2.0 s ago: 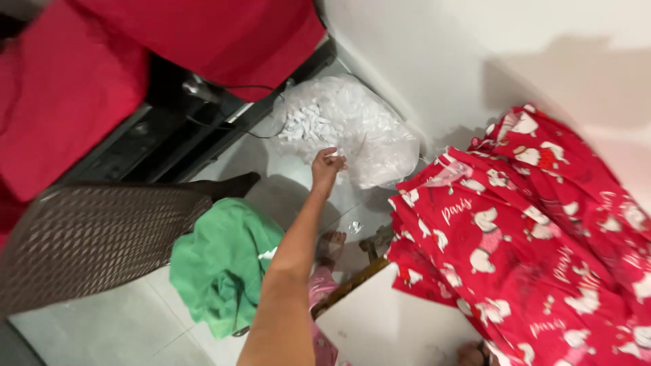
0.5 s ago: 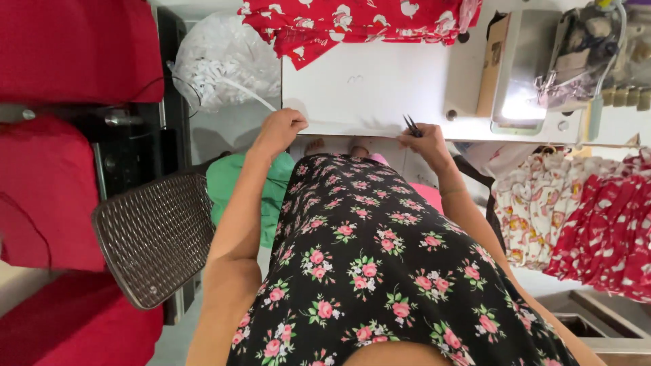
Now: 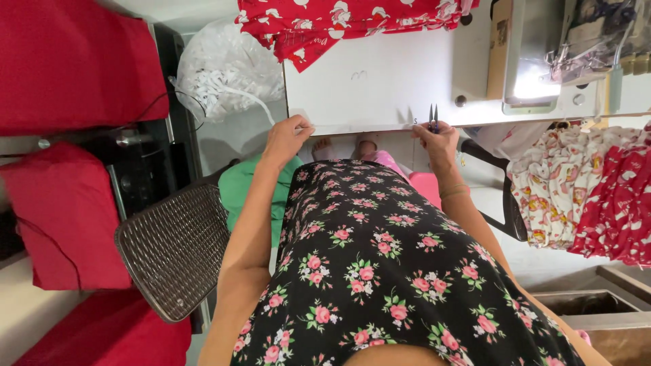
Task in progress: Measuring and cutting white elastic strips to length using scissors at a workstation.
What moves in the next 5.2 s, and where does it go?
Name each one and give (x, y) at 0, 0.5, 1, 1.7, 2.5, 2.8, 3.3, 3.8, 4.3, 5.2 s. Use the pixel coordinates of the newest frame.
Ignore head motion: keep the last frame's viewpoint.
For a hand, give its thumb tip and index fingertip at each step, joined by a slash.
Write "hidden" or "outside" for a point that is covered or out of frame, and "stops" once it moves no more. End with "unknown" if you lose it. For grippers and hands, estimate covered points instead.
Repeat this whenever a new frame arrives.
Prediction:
small blue-handled thread scissors: (433, 120) (427, 121) (501, 53) (361, 117) (345, 107) (367, 99) (433, 126) (430, 122) (431, 118) (348, 117)
long white elastic strip: (320, 128) (294, 135) (326, 81) (327, 83) (328, 89) (338, 109) (317, 133) (299, 136) (298, 132) (324, 90)
left hand: (312, 133)/(310, 130) (283, 139)/(283, 133) (319, 95)/(320, 93) (334, 88)/(332, 83) (335, 93)/(328, 88) (349, 107)/(344, 99) (303, 141)/(298, 138) (285, 141)/(284, 136) (288, 137)/(288, 131) (327, 93)/(326, 90)
right hand: (413, 126)/(419, 129) (409, 130)/(414, 130) (481, 62)/(477, 66) (354, 106)/(351, 121) (339, 92)/(343, 118) (346, 109)/(356, 108) (414, 133)/(417, 137) (416, 130)/(416, 131) (417, 127)/(418, 128) (346, 99)/(337, 121)

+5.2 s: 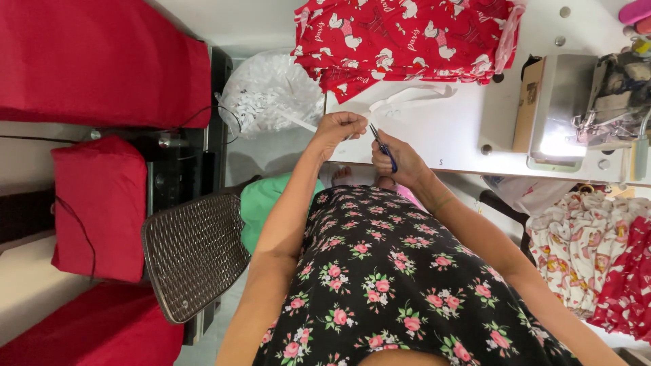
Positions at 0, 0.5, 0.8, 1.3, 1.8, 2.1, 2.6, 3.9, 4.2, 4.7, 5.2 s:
small blue-handled thread scissors: (382, 146) (379, 141) (397, 136) (473, 165) (457, 164) (456, 161) (425, 125) (431, 143) (611, 160) (456, 164) (456, 163)
long white elastic strip: (364, 120) (362, 124) (372, 136) (352, 154) (336, 157) (332, 156) (377, 109) (399, 129) (454, 171) (350, 163) (338, 154)
left hand: (367, 123)/(366, 120) (368, 130)/(365, 126) (380, 140)/(379, 133) (344, 157)/(343, 158) (325, 158)/(324, 154) (320, 158)/(320, 154) (377, 118)/(377, 114) (411, 136)/(415, 126) (440, 176)/(427, 176) (339, 170)/(340, 172) (320, 156)/(320, 155)
right hand: (383, 130)/(372, 149) (375, 126)/(372, 147) (374, 145)/(382, 140) (456, 164)/(456, 171) (440, 166)/(443, 170) (438, 163)/(442, 168) (432, 123)/(425, 128) (409, 147)/(416, 137) (543, 163)/(553, 169) (444, 170)/(443, 173) (441, 166)/(442, 169)

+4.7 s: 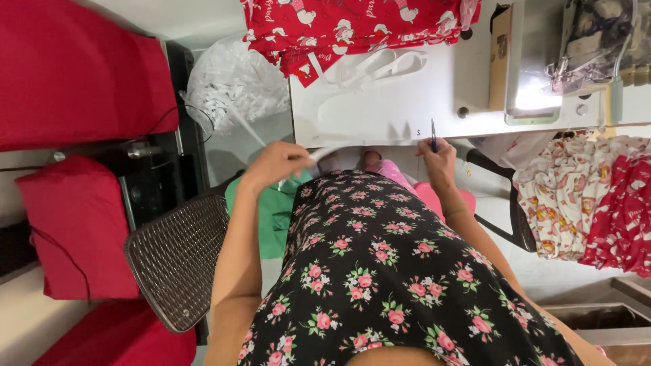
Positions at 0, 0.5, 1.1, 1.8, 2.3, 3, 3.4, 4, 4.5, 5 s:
small blue-handled thread scissors: (433, 137) (433, 136) (470, 90) (352, 129) (355, 132) (358, 132) (413, 122) (435, 141) (434, 140) (403, 139)
long white elastic strip: (323, 154) (311, 144) (316, 115) (335, 109) (338, 115) (336, 120) (343, 145) (316, 152) (304, 155) (338, 106)
left hand: (310, 164)/(313, 167) (293, 150)/(293, 149) (305, 130)/(305, 128) (339, 117)/(335, 110) (340, 121)/(337, 114) (342, 123)/(339, 115) (331, 151)/(329, 154) (302, 158)/(301, 154) (291, 160)/(292, 156) (337, 113)/(337, 107)
right hand: (421, 145)/(421, 149) (419, 141)/(420, 144) (455, 93)/(453, 104) (346, 112)/(344, 136) (349, 112)/(347, 138) (352, 114)/(354, 141) (399, 129)/(400, 131) (421, 143)/(422, 148) (419, 145)/(421, 149) (416, 96)/(408, 103)

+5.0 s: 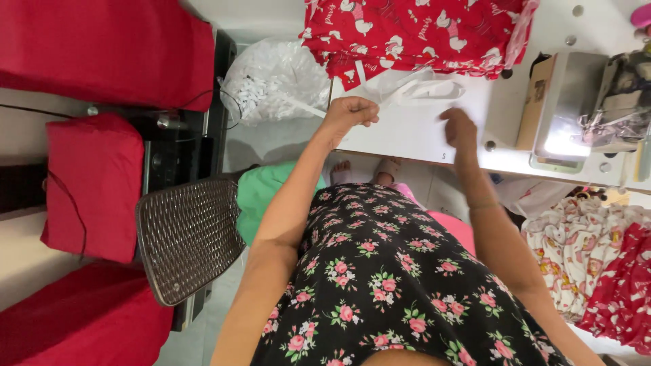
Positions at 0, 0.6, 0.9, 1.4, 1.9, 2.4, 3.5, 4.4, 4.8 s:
small blue-handled thread scissors: (432, 152) (390, 137) (388, 127) (491, 150) (510, 154) (459, 156) hidden (385, 120) (419, 131)
long white elastic strip: (378, 107) (373, 116) (370, 113) (450, 128) (378, 145) (346, 143) (379, 98) (371, 109) (381, 144)
left hand: (376, 113)/(377, 108) (376, 121)/(373, 115) (375, 119)/(370, 114) (446, 136)/(456, 126) (349, 149)/(344, 152) (324, 143)/(323, 143) (377, 104)/(378, 101) (373, 111)/(371, 108) (375, 140)/(376, 139)
right hand: (452, 114)/(444, 119) (386, 119)/(380, 139) (388, 117)/(384, 135) (473, 149)/(473, 135) (486, 155)/(489, 159) (441, 160)/(445, 164) (427, 110)/(423, 118) (382, 107)/(379, 128) (400, 138)/(406, 135)

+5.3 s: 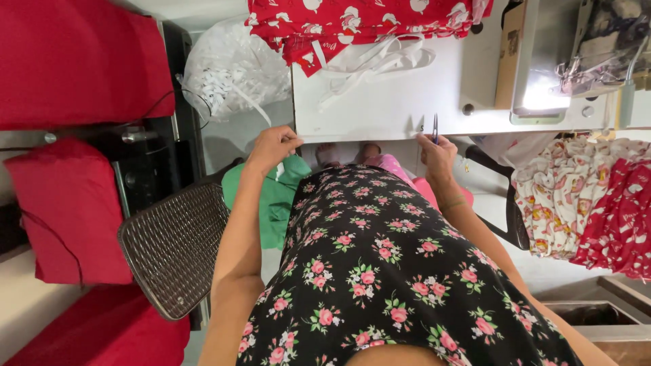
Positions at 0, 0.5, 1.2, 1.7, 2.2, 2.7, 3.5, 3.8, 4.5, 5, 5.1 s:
small blue-handled thread scissors: (435, 130) (433, 131) (374, 127) (361, 124) (385, 125) (469, 129) (433, 134) (477, 94) (357, 132) (353, 129) (352, 124)
long white elastic strip: (315, 138) (306, 139) (351, 92) (343, 105) (353, 126) (315, 142) (306, 146) (324, 113) (336, 108) (334, 115) (332, 115)
left hand: (300, 144)/(300, 143) (290, 143)/(292, 140) (352, 101)/(351, 95) (346, 108)/(336, 96) (363, 118)/(354, 108) (296, 151)/(296, 146) (291, 149)/(292, 145) (309, 128)/(311, 129) (339, 112)/(335, 108) (340, 118)/(333, 113) (340, 118)/(335, 114)
right hand: (419, 136)/(422, 141) (416, 136)/(421, 141) (371, 110)/(363, 128) (355, 108)/(352, 130) (357, 127)/(365, 121) (452, 132)/(452, 136) (421, 141)/(421, 148) (458, 98)/(456, 106) (356, 116)/(347, 137) (348, 116)/(347, 136) (350, 116)/(349, 133)

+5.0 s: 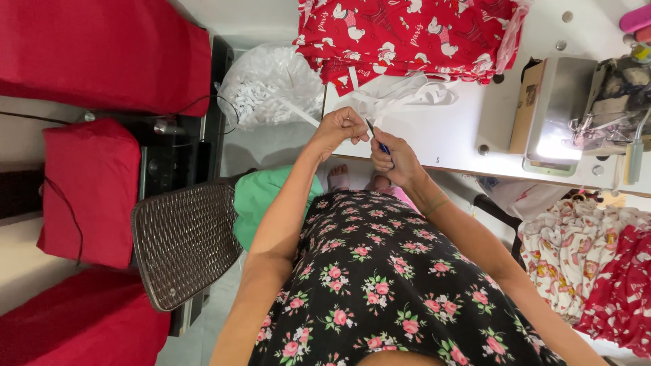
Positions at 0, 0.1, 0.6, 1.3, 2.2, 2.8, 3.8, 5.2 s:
small blue-handled thread scissors: (379, 141) (380, 136) (485, 167) (452, 164) (457, 156) (382, 143) (411, 137) (455, 149)
long white elastic strip: (364, 126) (362, 126) (435, 153) (351, 172) (329, 146) (362, 115) (377, 146) (328, 144)
left hand: (369, 130)/(363, 125) (369, 129)/(365, 125) (438, 148)/(458, 136) (334, 171)/(337, 167) (317, 145)/(319, 142) (361, 118)/(361, 115) (370, 144)/(373, 142) (316, 141)/(318, 141)
right hand: (377, 129)/(373, 147) (379, 128)/(375, 144) (448, 155)/(456, 151) (436, 166)/(438, 169) (443, 159)/(447, 165) (379, 128)/(372, 144) (392, 144)/(398, 143) (440, 153)/(442, 157)

